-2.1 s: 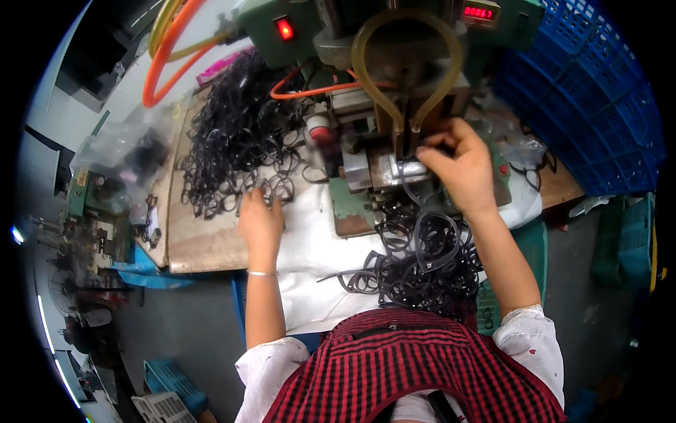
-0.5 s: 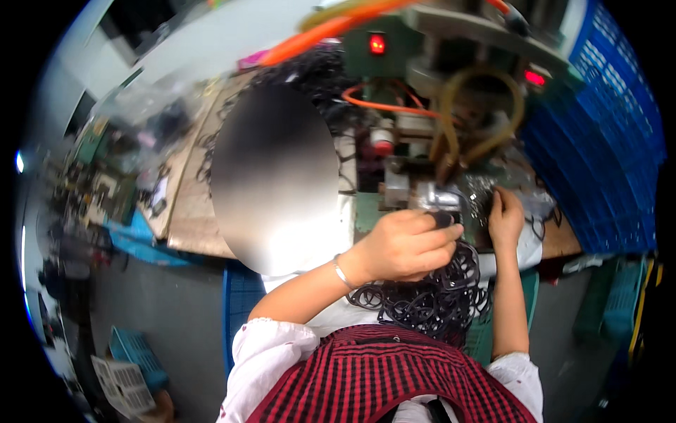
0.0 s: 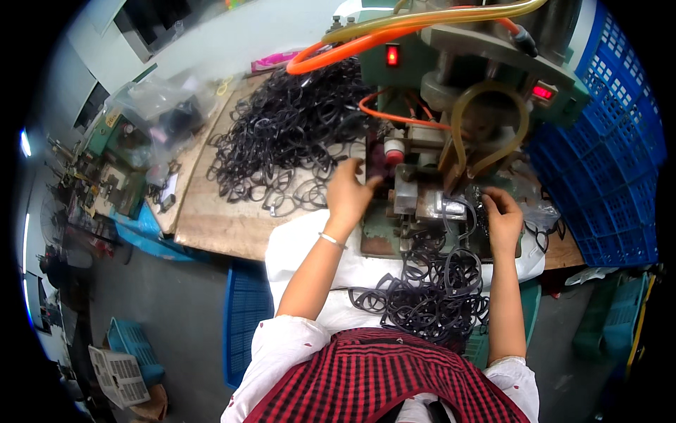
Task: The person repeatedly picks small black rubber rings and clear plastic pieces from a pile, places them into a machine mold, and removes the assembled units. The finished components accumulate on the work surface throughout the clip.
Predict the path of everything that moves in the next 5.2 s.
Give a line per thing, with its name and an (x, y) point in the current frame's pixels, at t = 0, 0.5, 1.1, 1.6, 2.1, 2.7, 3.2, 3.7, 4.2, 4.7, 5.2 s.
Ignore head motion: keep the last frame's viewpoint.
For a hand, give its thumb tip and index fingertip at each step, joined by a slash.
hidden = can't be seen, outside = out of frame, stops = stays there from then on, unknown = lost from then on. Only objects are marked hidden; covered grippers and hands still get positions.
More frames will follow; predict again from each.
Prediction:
black eyeglass frame: hidden (320, 182) (399, 124) (464, 250) (467, 251) (460, 248) (460, 248) hidden hidden hidden hidden
black eyeglass frame: hidden hidden hidden hidden (355, 174) (351, 172) (335, 187) (379, 125) (456, 259) (464, 253) (460, 247)
left hand: (368, 176)/(357, 162) (314, 173)/(320, 163) (397, 145)/(386, 132) (447, 253)/(450, 255) (448, 260)/(453, 257) (340, 168)/(342, 164) (335, 180)/(333, 183) (380, 132)/(375, 122) (441, 258)/(442, 257) (447, 252)/(452, 254) (371, 186)/(355, 163)
right hand: (488, 200)/(487, 194) (488, 223)/(489, 213) (453, 196)/(468, 170) (494, 221)/(499, 213) (504, 208)/(506, 204) (488, 211)/(490, 204) (477, 212)/(486, 191) (451, 194)/(463, 170) (494, 240)/(505, 225) (501, 214)/(501, 211) (497, 210)/(499, 203)

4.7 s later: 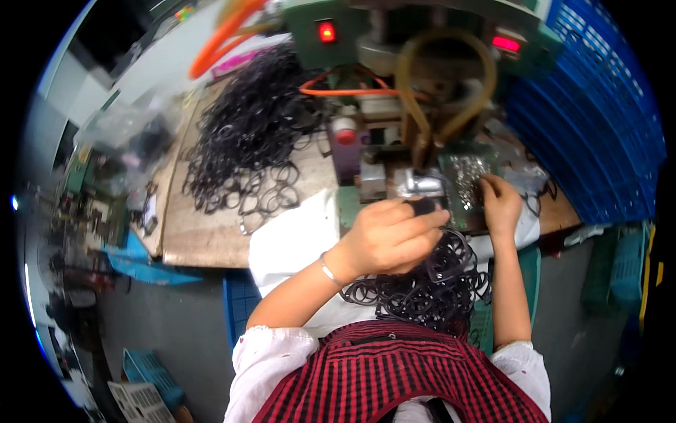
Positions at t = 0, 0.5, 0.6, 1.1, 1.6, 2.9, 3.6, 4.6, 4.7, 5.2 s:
black eyeglass frame: hidden (256, 205) (256, 205) (264, 201) (301, 133) (451, 228) (451, 228) hidden hidden hidden
black eyeglass frame: hidden hidden hidden hidden hidden (264, 203) (266, 199) (371, 224) (415, 251) (450, 228)
left hand: (428, 232)/(432, 234) (341, 174)/(320, 153) (331, 159)/(310, 140) (294, 182)/(281, 179) (313, 158)/(308, 145) (294, 237)/(293, 223) (261, 210)/(263, 204) (390, 209)/(391, 202) (398, 231)/(404, 230) (427, 237)/(437, 233)
right hand: (484, 182)/(485, 179) (479, 178)/(480, 171) (474, 175)/(475, 167) (471, 194)/(474, 180) (428, 171)/(439, 145) (485, 179)/(486, 174) (482, 177)/(484, 171) (458, 202)/(468, 165) (467, 202)/(475, 171) (487, 182)/(491, 181)

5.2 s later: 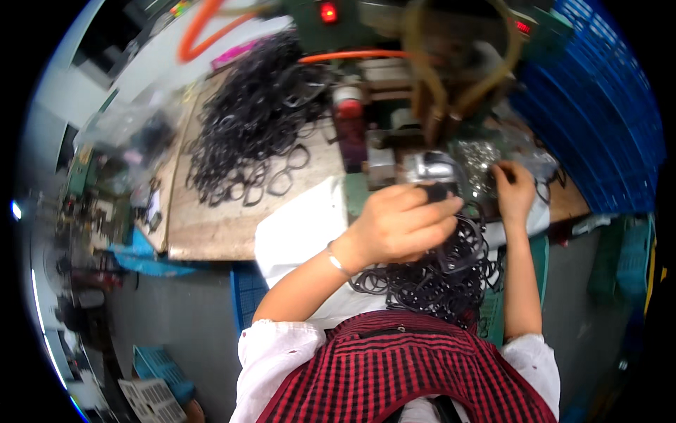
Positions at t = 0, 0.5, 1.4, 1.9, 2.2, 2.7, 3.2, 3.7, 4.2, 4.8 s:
black eyeglass frame: (288, 170) (288, 170) (305, 169) (356, 154) (453, 221) (454, 216) (450, 213) (450, 213) hidden hidden
black eyeglass frame: hidden hidden hidden hidden hidden hidden (244, 170) (299, 165) (332, 96) (452, 217)
left hand: (439, 225)/(449, 220) (435, 295)/(437, 250) (299, 160)/(299, 164) (375, 152)/(367, 150) (450, 223)/(448, 220) (439, 246)/(441, 231) (255, 176)/(253, 172) (290, 156)/(287, 157) (346, 99)/(334, 69) (434, 192)/(453, 212)
right hand: (497, 167)/(501, 166) (502, 166)/(502, 160) (461, 156)/(465, 136) (444, 176)/(451, 134) (488, 175)/(493, 169) (482, 166)/(487, 160) (479, 150)/(481, 145) (468, 162)/(471, 153) (437, 159)/(449, 131) (494, 163)/(495, 158)

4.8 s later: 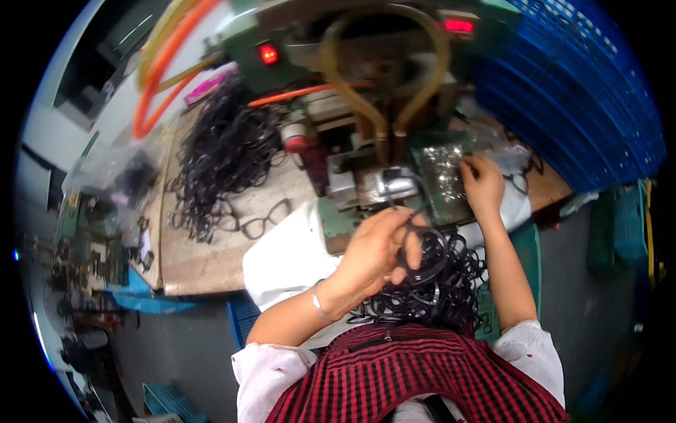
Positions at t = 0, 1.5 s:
black eyeglass frame: (266, 219) (284, 202)
left hand: (400, 206)/(422, 223) (276, 206)/(282, 198)
right hand: (465, 166)/(466, 160) (403, 169)/(411, 140)

